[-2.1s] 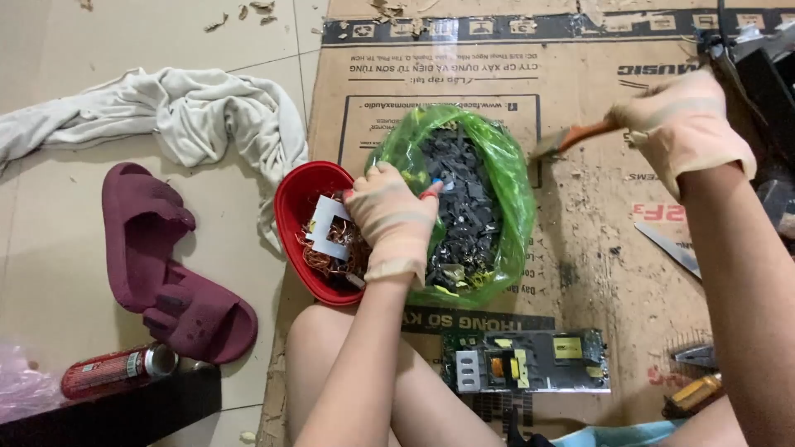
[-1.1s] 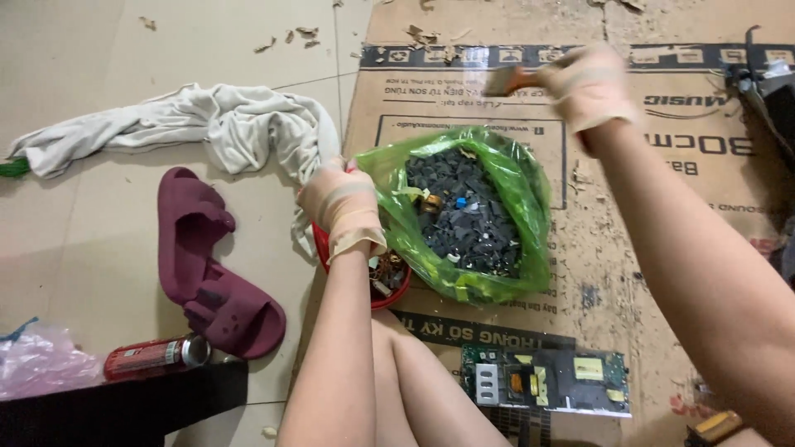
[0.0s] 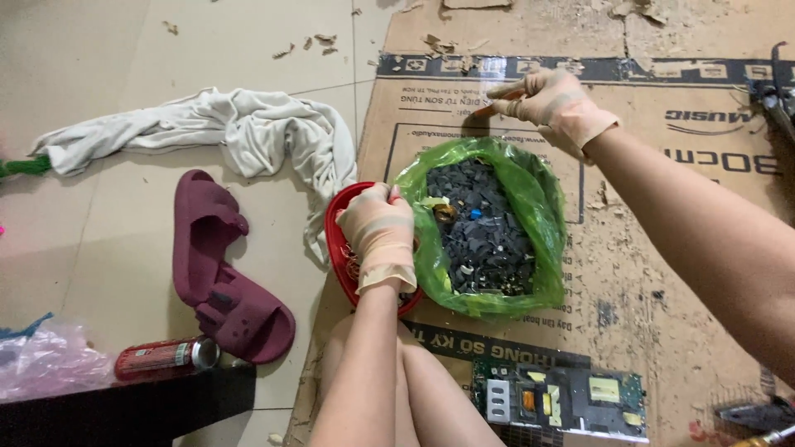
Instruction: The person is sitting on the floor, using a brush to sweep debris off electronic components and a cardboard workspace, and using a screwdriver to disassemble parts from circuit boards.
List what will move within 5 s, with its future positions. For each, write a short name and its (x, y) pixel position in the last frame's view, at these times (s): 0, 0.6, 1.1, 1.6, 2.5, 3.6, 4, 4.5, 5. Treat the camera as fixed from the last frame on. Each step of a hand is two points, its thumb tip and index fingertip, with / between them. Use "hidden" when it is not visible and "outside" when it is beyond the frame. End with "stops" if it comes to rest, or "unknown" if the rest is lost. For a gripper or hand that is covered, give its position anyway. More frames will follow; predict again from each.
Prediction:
orange-handled paintbrush: (503, 101) (608, 172) (588, 135) (585, 145) (521, 92) (693, 205) (683, 204) (712, 218) (717, 240)
green plastic bag of scraps: (479, 227) (480, 235) (481, 230) (480, 231) (483, 232) (476, 235) (479, 249) stops
small red-handled cutters: (393, 194) (402, 191) (403, 194) (407, 193) (411, 203) (423, 234) (496, 327) (543, 332) (533, 316)
left hand: (389, 190)/(389, 208) (408, 189)/(410, 197) (407, 190)/(408, 198) (410, 189)/(412, 200) (407, 201)/(407, 210) (419, 232)/(409, 217) (498, 322)/(491, 295) (544, 328)/(544, 300) (532, 314)/(534, 291)
right hand: (495, 110)/(495, 99) (609, 150)/(599, 165) (599, 94)/(588, 112) (576, 134)/(578, 138) (524, 94)/(521, 93) (695, 192)/(703, 191) (695, 200)/(703, 196) (700, 219)/(701, 218) (725, 230)/(712, 230)

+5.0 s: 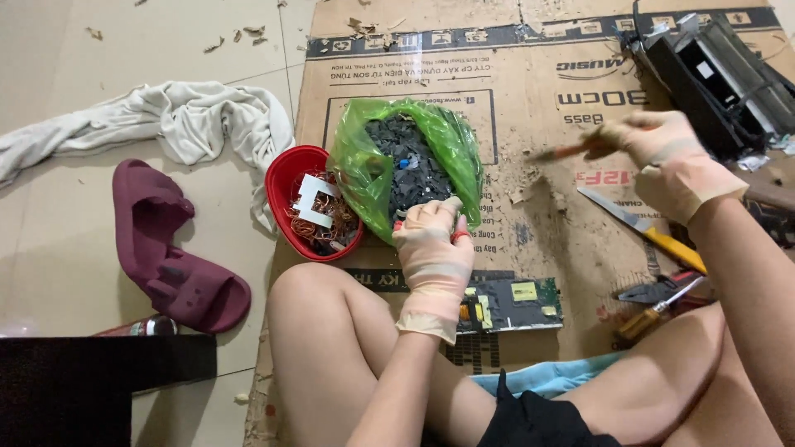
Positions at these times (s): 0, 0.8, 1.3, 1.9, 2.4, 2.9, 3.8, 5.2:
orange-handled paintbrush: (594, 144) (568, 177) (545, 163) (536, 114) (538, 120) (531, 167) (562, 110) (603, 137)
small red-handled cutters: (460, 226) (447, 227) (453, 232) (481, 259) stops
left hand: (459, 224)/(458, 204) (448, 226)/(448, 211) (458, 230)/(459, 224) (482, 251)/(475, 246) (487, 254)/(478, 252) (482, 251)/(473, 248) (488, 253)/(481, 248) (486, 252)/(481, 249)
right hand: (597, 134)/(590, 137) (567, 167)/(565, 171) (538, 160)/(547, 163) (527, 126)/(528, 115) (544, 124)/(543, 116) (532, 176)/(533, 160) (569, 93)/(570, 103) (621, 123)/(619, 134)

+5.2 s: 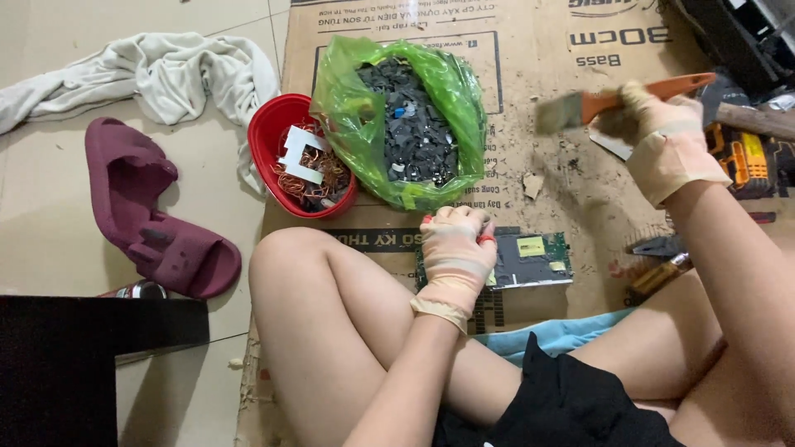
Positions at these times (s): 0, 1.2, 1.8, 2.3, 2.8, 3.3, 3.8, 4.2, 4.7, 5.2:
orange-handled paintbrush: (612, 101) (662, 158) (673, 195) (693, 174) (547, 255) (505, 238) (461, 230) (470, 217) (430, 229) (545, 203)
green and gray circuit board: (496, 261) (496, 261) (492, 263) (487, 201) (473, 169) (442, 153) (449, 148) (423, 149) (403, 156) (403, 146)
small red-handled cutters: (487, 233) (508, 272) hidden hidden hidden hidden hidden hidden hidden hidden
left hand: (489, 227)/(485, 224) (523, 279)/(492, 233) (505, 284)/(500, 243) (515, 217)/(481, 192) (513, 147)/(493, 144) (450, 133)/(456, 130) (422, 108)/(414, 118) (400, 96)/(380, 119) (365, 119)/(378, 118) (424, 109)/(368, 120)
right hand: (633, 84)/(630, 97) (642, 160)/(650, 169) (666, 201)/(669, 225) (702, 163)/(688, 167) (543, 256)/(534, 241) (489, 230)/(499, 211) (463, 222)/(476, 228) (456, 216)/(468, 211) (439, 226)/(437, 228) (549, 197)/(562, 192)

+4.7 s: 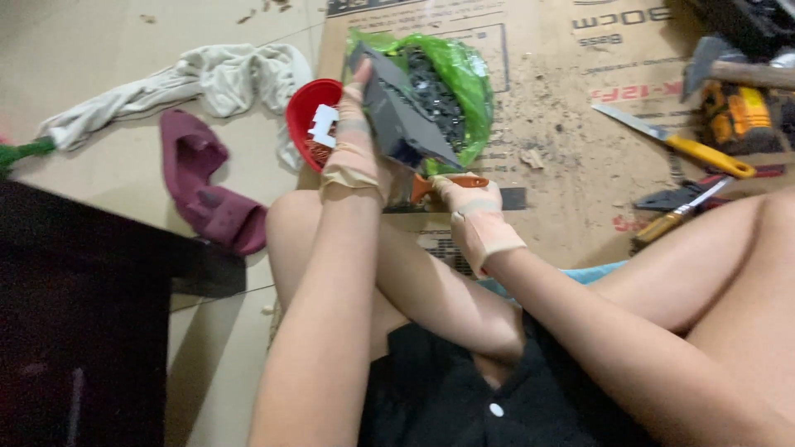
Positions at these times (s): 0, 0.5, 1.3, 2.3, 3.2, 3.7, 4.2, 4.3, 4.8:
orange-handled paintbrush: (432, 186) (543, 162) (632, 158) (654, 139) (613, 28) (625, 23) (558, 101) (584, 69) (623, 79)
green and gray circuit board: (402, 112) (404, 107) (474, 222) (464, 228) stops
left hand: (363, 67)/(380, 79) (412, 57)/(375, 88) (457, 258)/(457, 223) (469, 259)/(472, 215) (477, 253)/(478, 203) stops
right hand: (440, 182)/(439, 187) (545, 154)/(560, 151) (639, 163)/(634, 156) (627, 144)/(638, 137) (598, 40)/(613, 35) (612, 28)/(628, 27) (554, 113)/(549, 105) (573, 79)/(574, 72) (614, 82)/(624, 83)

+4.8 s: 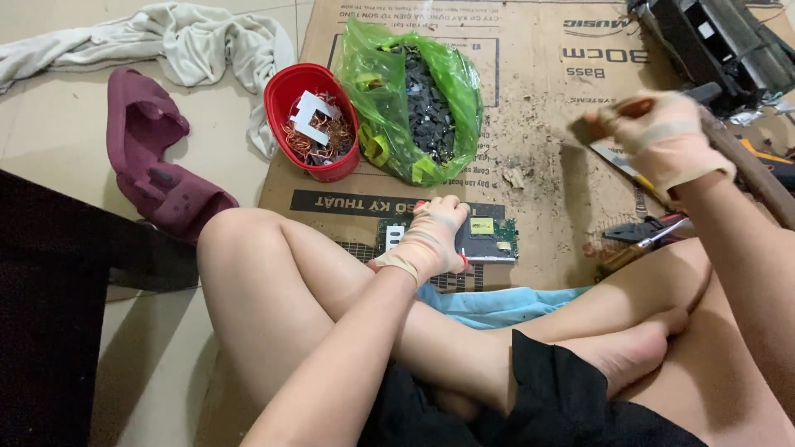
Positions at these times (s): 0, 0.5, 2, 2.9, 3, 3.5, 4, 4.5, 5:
orange-handled paintbrush: (609, 118) (608, 145) (634, 143) (568, 141) (566, 148) (543, 150) (625, 167) (601, 171) (573, 122)
right hand: (600, 120)/(609, 122) (595, 153)/(601, 150) (653, 129)/(649, 134) (570, 130)/(571, 138) (557, 132)/(572, 138) (533, 146)/(539, 138) (630, 148)/(636, 168) (607, 162)/(612, 184) (576, 100)/(587, 114)

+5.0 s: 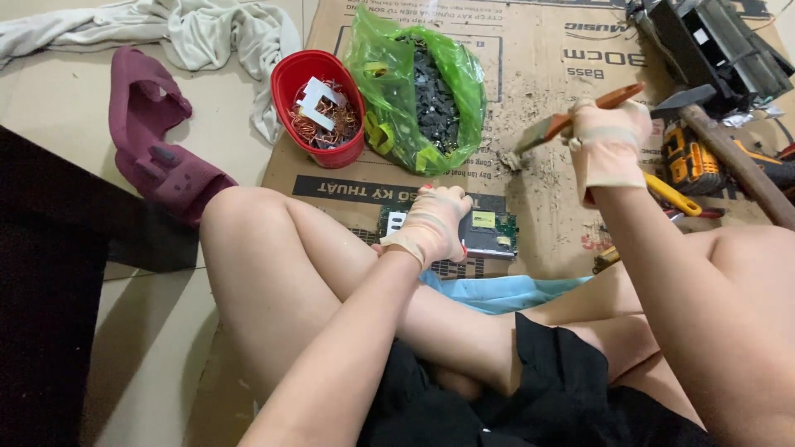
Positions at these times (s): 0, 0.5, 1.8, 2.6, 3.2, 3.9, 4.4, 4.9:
orange-handled paintbrush: (574, 118) (568, 117) (556, 130) (536, 120) (559, 149) (595, 224) stops
small red-handled cutters: (463, 250) (464, 249) (462, 253) (464, 250) (466, 251) (451, 173) (442, 157) (439, 156)
left hand: (460, 258)/(469, 201) (462, 260)/(468, 201) (459, 259)/(466, 201) (460, 258)/(468, 199) (459, 257)/(464, 212) (450, 167)/(446, 160) (448, 150)/(435, 163) (441, 140)/(421, 114)
right hand: (578, 96)/(587, 111) (580, 106)/(595, 108) (560, 121)/(565, 124) (542, 107)/(559, 115) (552, 164)/(548, 152) (526, 156)/(573, 178) (493, 137)/(523, 149) (509, 162)/(523, 160)

